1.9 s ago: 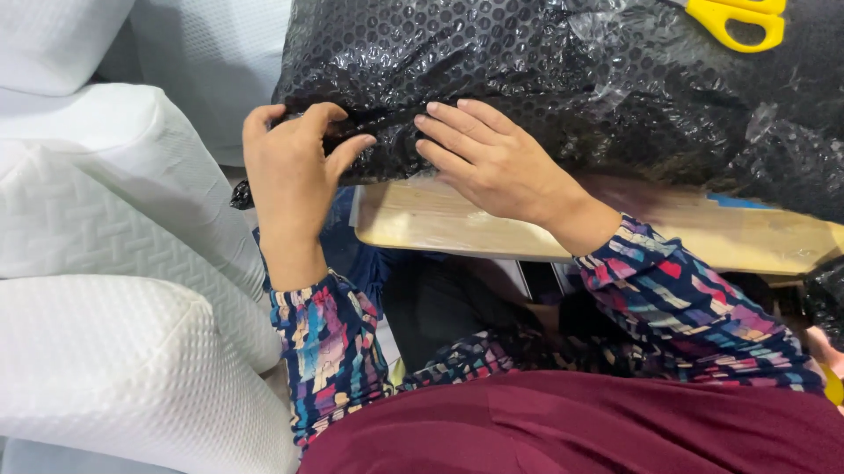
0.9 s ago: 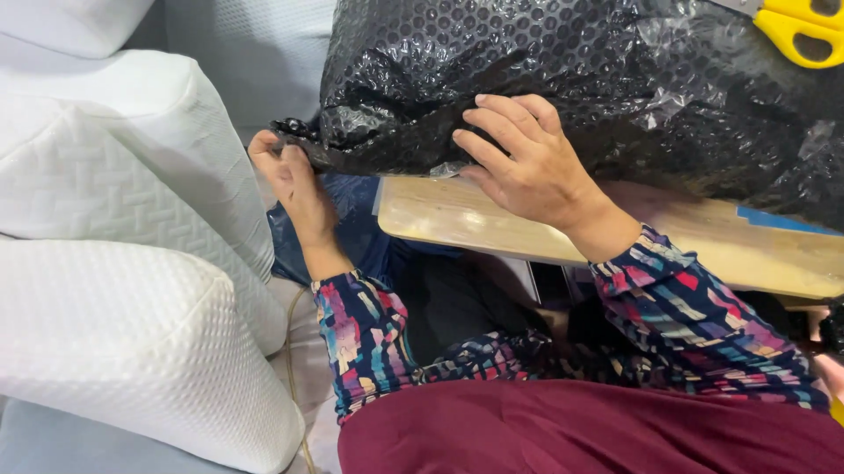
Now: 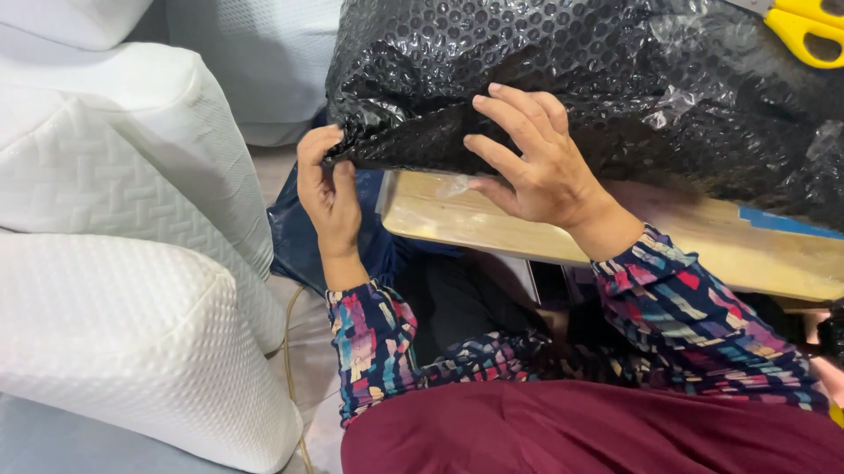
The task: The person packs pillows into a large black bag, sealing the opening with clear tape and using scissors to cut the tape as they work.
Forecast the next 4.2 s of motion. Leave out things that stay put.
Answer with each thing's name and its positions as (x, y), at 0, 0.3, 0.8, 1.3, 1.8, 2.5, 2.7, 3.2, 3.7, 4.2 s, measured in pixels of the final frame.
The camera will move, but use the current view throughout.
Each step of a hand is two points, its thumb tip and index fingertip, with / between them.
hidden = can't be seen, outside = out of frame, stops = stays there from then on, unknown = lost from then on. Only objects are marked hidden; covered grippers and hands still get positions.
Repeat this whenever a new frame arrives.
black bubble-wrap bag: (591, 82) (590, 80) (595, 81) (589, 80) (588, 84) (581, 84) (573, 84) (572, 82) (574, 79) (586, 79)
small strip of clear tape: (454, 187) (455, 180) (472, 179) (448, 155) (454, 140) (357, 125) (357, 123) (356, 123) (377, 137) (416, 125)
left hand: (338, 158)/(342, 140) (338, 123)/(343, 115) (334, 107)/(352, 128) (331, 121)/(347, 123) (352, 111)/(343, 99) (328, 155)/(309, 143) (341, 169)/(334, 149) (339, 158)/(346, 132) (343, 133)/(338, 130) (368, 111)/(353, 113)
right hand: (468, 186)/(472, 142) (470, 182)/(474, 136) (485, 178)/(479, 141) (464, 160)/(453, 140) (478, 140)/(462, 130) (383, 125)/(368, 130) (384, 122)/(365, 128) (380, 119)/(356, 125) (395, 120)/(384, 113) (444, 115)/(423, 106)

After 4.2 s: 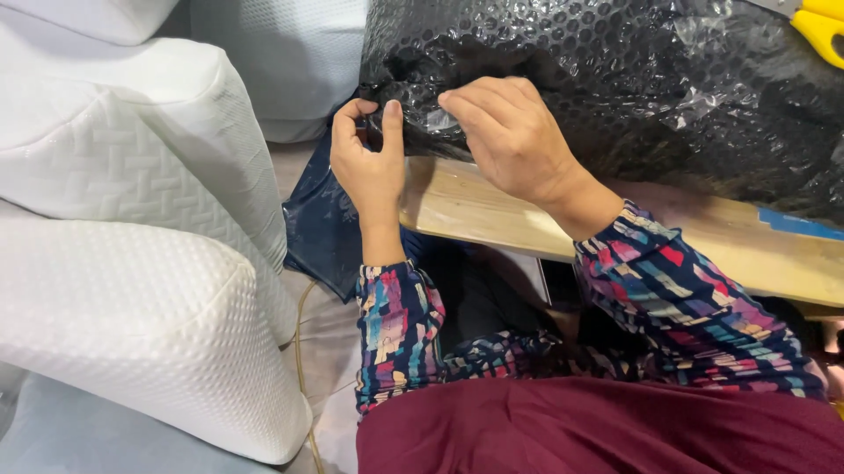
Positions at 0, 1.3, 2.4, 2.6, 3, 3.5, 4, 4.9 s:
small strip of clear tape: (439, 120) (395, 81) (394, 95) (396, 96) (403, 93) (403, 86) (395, 98) (405, 89)
left hand: (390, 105)/(375, 108) (384, 88)/(375, 121) (383, 90)/(374, 124) (384, 89)/(374, 124) (384, 89)/(375, 122) (384, 89)/(375, 122) (382, 91)/(377, 123) (388, 95)/(382, 118)
right hand: (466, 110)/(446, 101) (405, 76)/(415, 85) (402, 76)/(417, 93) (402, 70)/(420, 90) (409, 68)/(427, 84) (406, 61)/(428, 79) (399, 83)/(418, 96) (438, 106)/(411, 99)

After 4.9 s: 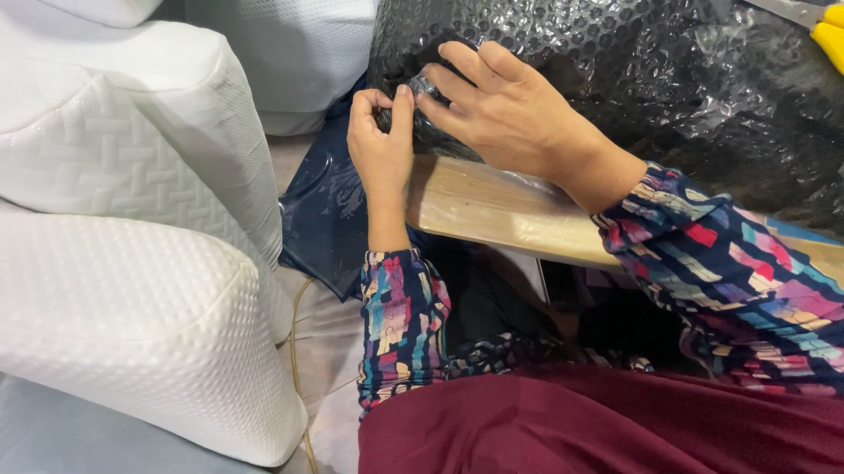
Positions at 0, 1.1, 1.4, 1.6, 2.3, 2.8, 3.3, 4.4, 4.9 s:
black bubble-wrap bag: (617, 76) (628, 79) (634, 80) (638, 80) (646, 78) (654, 73) (637, 71) (636, 65) (632, 66)
small strip of clear tape: (421, 86) (421, 90) (421, 90) (421, 90) (441, 84) (460, 79) hidden (408, 87) (415, 81)
left hand: (401, 91)/(393, 114) (398, 96)/(388, 111) (390, 101)/(385, 117) (394, 94)/(387, 108) (401, 84)/(394, 91) (395, 70)/(386, 87) (393, 77)/(387, 93) (397, 86)/(384, 86) (395, 95)/(409, 91)
right hand: (455, 104)/(428, 96) (450, 107)/(442, 75) (466, 116)/(454, 89) (432, 103)/(458, 71) (456, 59)/(453, 88) (478, 50)/(463, 47) (418, 63)/(423, 81) (408, 85)/(404, 52) (437, 47)/(415, 60)

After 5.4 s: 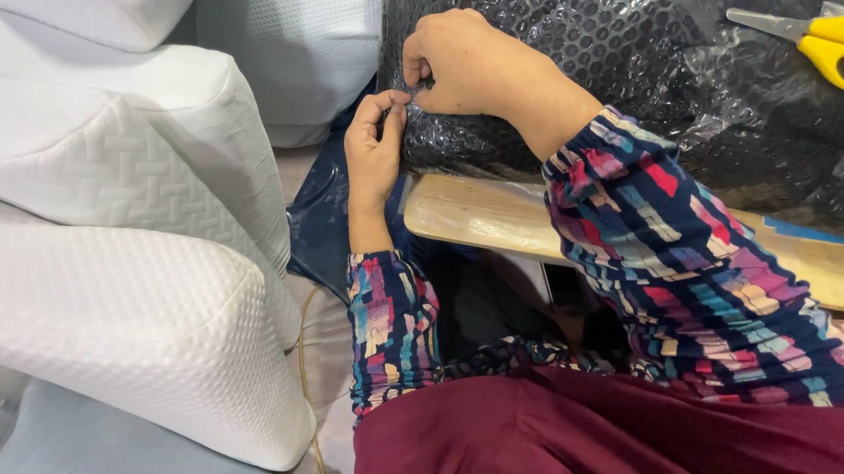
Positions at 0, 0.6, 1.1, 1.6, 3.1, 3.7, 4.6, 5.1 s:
black bubble-wrap bag: (622, 76) (624, 77) (625, 80) (626, 77) (639, 92) (679, 82) stops
roll of clear tape: hidden hidden hidden hidden outside outside outside (705, 229)
left hand: (397, 105)/(410, 103) (417, 119)/(406, 99) (395, 118)/(383, 87) (394, 118)/(391, 103) (376, 136)/(374, 119) (730, 158)/(728, 158) (815, 206)/(843, 203) (743, 292)/(720, 188)
right hand: (417, 91)/(418, 86) (418, 83)/(417, 76) (436, 54)/(415, 69) (413, 62)/(409, 65) (634, 229)/(635, 225) outside outside (714, 261)/(755, 241)

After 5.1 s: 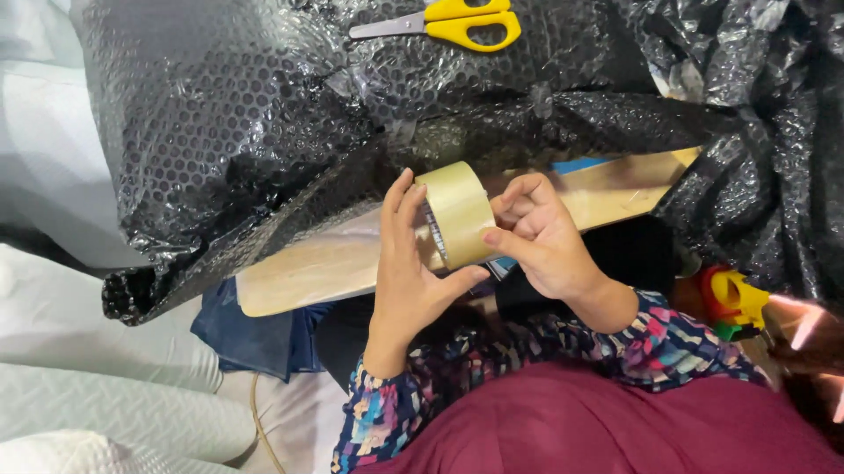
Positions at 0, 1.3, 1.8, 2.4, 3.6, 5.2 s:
roll of clear tape: (455, 215) (445, 230) stops
left hand: (485, 270)/(425, 185) (472, 252)/(432, 215) (480, 258)/(440, 218) (479, 256)/(437, 222) (476, 257)/(429, 219) (440, 225)/(442, 219)
right hand: (486, 235)/(507, 204) (456, 215)/(458, 219) (462, 210)/(464, 216) (448, 227)/(452, 220) (447, 210)/(447, 180) (454, 167)/(437, 117)

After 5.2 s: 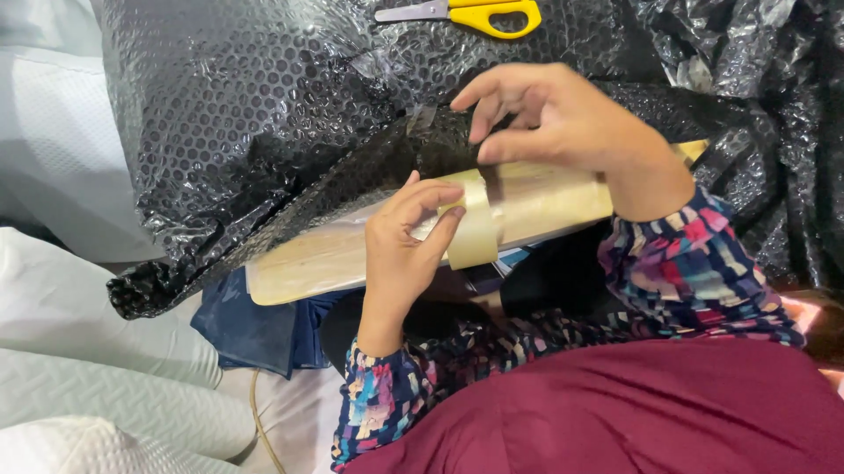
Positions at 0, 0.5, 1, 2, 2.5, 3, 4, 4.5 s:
yellow-handled scissors: (470, 12) (483, 13) (493, 14) (581, 205) (576, 207) (557, 199) (552, 193) (546, 193)
left hand: (460, 207)/(462, 201) (449, 200)/(449, 218) (446, 198)/(439, 225) (451, 199)/(456, 194) (460, 208)/(453, 189) stops

